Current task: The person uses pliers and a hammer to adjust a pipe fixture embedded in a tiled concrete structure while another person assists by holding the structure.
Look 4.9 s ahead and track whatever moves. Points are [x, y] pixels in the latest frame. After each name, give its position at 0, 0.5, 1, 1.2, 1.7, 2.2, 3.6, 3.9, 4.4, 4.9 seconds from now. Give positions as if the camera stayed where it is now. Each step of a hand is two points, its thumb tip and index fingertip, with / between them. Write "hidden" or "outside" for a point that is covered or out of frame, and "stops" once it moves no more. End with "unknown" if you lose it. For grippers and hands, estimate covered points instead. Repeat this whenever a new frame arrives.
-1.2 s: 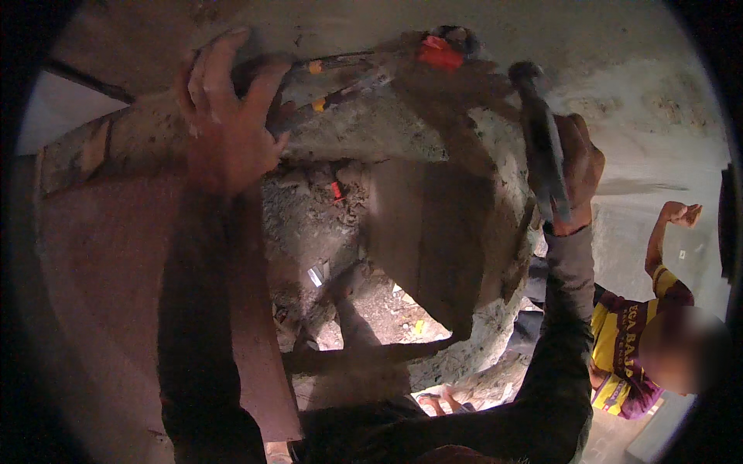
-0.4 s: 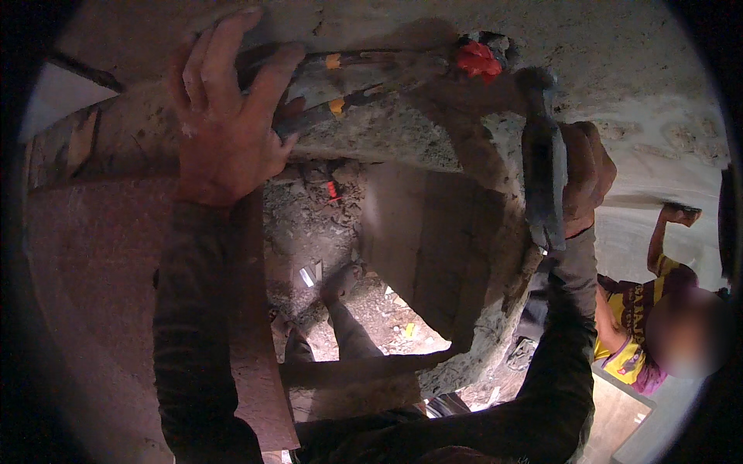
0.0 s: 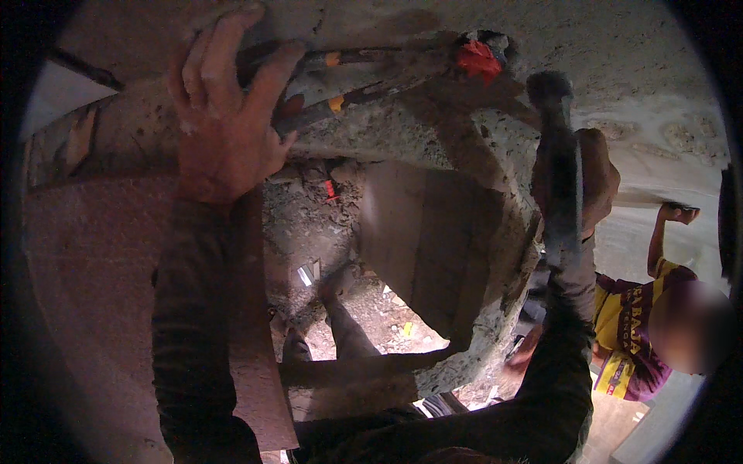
steel claw hammer with black handle: [560, 174] [534, 109] [531, 96] [543, 142] [551, 115] [543, 109] [539, 130] [530, 98] [569, 230] [554, 263]
long pliers with black and yellow handles: [362, 74] [371, 67] [382, 57] [383, 56] [407, 56] [406, 62] [389, 62] [383, 58] [374, 48] [380, 48]
left hand: [275, 117]/[303, 43] [283, 105]/[314, 35] [293, 91]/[329, 24] [304, 84]/[335, 23] [326, 82]/[363, 21] [334, 76]/[359, 22] [299, 93]/[335, 28] [294, 90]/[327, 25] [293, 77]/[323, 27] [289, 84]/[326, 32]
right hand: [541, 139]/[551, 126] [524, 112]/[539, 93] [530, 88]/[540, 72] [528, 109]/[543, 91] [542, 104]/[548, 91] [538, 109]/[545, 84] [525, 118]/[544, 85] [536, 94]/[542, 70] [566, 230]/[573, 214] [551, 271]/[563, 251]

